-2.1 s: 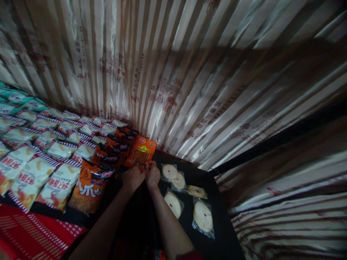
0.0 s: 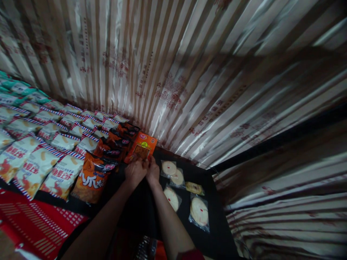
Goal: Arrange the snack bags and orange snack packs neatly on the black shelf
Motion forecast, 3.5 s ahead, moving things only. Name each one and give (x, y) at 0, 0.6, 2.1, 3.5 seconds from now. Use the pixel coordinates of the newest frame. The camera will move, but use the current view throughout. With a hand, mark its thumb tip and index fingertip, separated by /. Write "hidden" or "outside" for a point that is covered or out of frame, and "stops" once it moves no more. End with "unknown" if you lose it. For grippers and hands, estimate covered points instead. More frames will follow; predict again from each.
orange snack stick pack: (142, 150) (143, 154) (142, 153) (144, 157)
left hand: (145, 161)/(143, 164) (146, 171)/(146, 170) (144, 172)/(144, 165) (153, 199)/(155, 199)
right hand: (147, 161)/(150, 156) (152, 179)/(151, 170) (150, 169)/(147, 161) (160, 208)/(155, 196)

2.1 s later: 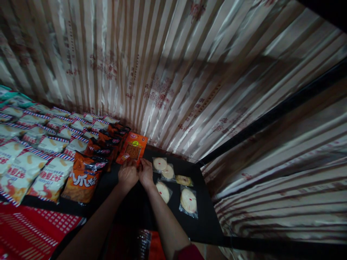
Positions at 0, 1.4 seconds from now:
left hand: (136, 169)/(135, 162) (145, 193)/(147, 192)
right hand: (142, 166)/(139, 159) (151, 200)/(146, 189)

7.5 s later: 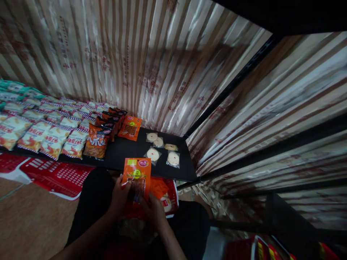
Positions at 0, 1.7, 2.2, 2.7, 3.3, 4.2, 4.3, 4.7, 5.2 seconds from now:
orange snack stick pack: (136, 186) (127, 185) (124, 180) (124, 181) (125, 181) (133, 159) (134, 157) (133, 149) (133, 139)
left hand: (129, 181)/(127, 176) (123, 179)/(127, 177) (126, 181)/(128, 182) (121, 178)/(125, 181) (123, 175)/(124, 177) (129, 151)/(129, 149) (129, 149)/(130, 148) (129, 139)/(128, 138) (130, 132)/(127, 131)
right hand: (141, 198)/(140, 197) (124, 193)/(124, 181) (122, 194)/(119, 183) (126, 192)/(126, 179) (133, 183)/(133, 177) (141, 162)/(142, 155) (141, 160)/(142, 153) (141, 152)/(141, 145) (140, 143)/(140, 137)

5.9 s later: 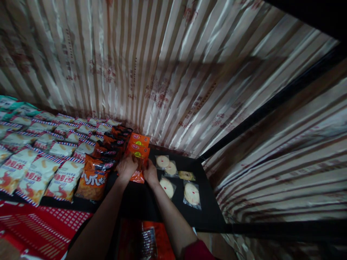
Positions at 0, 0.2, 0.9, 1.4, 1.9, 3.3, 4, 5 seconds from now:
orange snack stick pack: (137, 162) (137, 162) (136, 157) (136, 156) (136, 154) stops
right hand: (144, 164)/(144, 159) (143, 163)/(143, 158) (143, 160)/(143, 155) (143, 160)/(143, 154) (143, 158)/(143, 154) (143, 158)/(144, 154) (143, 159)/(143, 156) (144, 160)/(144, 155)

